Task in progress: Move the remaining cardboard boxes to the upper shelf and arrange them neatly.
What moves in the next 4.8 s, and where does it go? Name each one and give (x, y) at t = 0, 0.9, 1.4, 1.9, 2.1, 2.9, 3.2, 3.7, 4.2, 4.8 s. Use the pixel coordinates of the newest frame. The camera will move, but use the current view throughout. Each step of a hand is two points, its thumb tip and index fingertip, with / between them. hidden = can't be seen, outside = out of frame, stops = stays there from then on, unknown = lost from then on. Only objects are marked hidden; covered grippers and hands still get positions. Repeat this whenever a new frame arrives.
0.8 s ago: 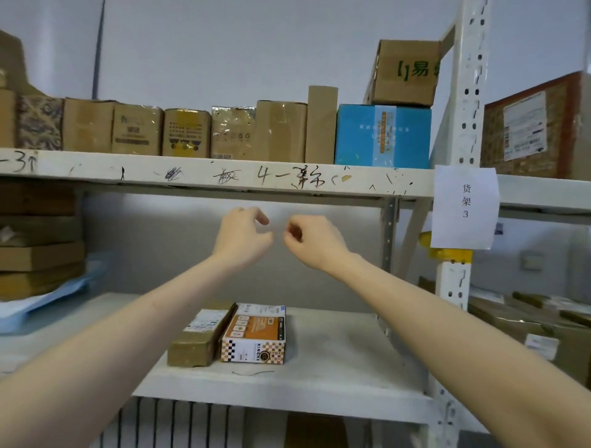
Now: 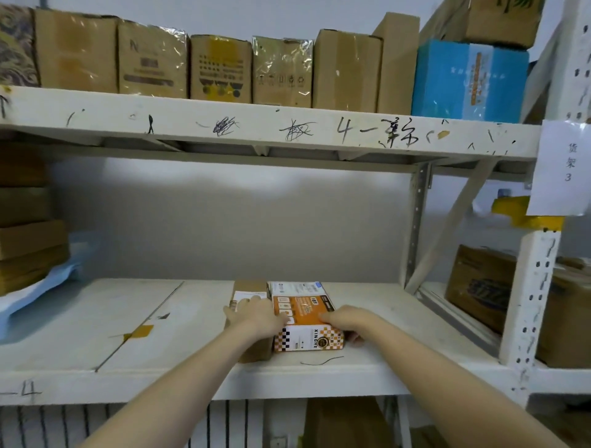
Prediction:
orange and white checkered box: (304, 317) (335, 272) (408, 98) outside outside outside outside outside stops
long narrow brown cardboard box: (249, 314) (249, 314) (249, 314) (249, 314) (249, 314) (249, 314) (249, 314) (249, 314) (249, 314) (237, 321)
left hand: (287, 312)/(271, 317) (351, 244)/(346, 205) (442, 27)/(422, 0) (359, 13)/outside (344, 32)/outside (365, 54)/(372, 30) (370, 57)/(374, 35) (365, 70)/(367, 45) (316, 163)/(323, 151) (193, 309)/(204, 299)
right hand: (321, 315)/(326, 329) (368, 199)/(380, 174) (516, 108)/(481, 100) outside outside outside outside (398, 40)/(403, 24) (337, 174)/(346, 179) (209, 312)/(252, 294)

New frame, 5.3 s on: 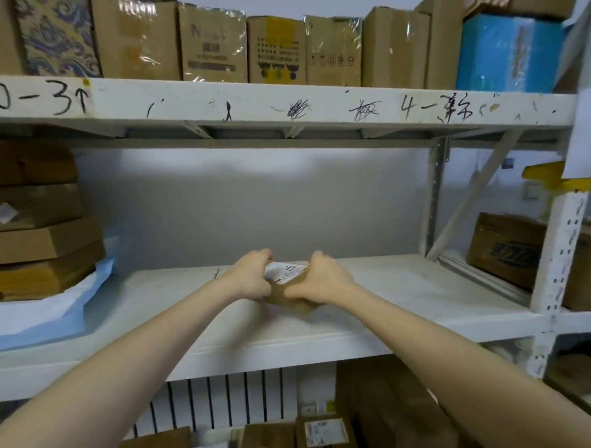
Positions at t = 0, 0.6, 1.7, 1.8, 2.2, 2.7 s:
long narrow brown cardboard box: (289, 284) (317, 197) outside outside outside outside
left hand: (268, 289)/(269, 263) (372, 214)/(355, 172) (349, 10)/(349, 19) (333, 15)/(341, 22) (303, 35)/(312, 34) (314, 41)/(318, 38)
right hand: (285, 291)/(310, 271) (399, 178)/(368, 142) outside outside outside outside

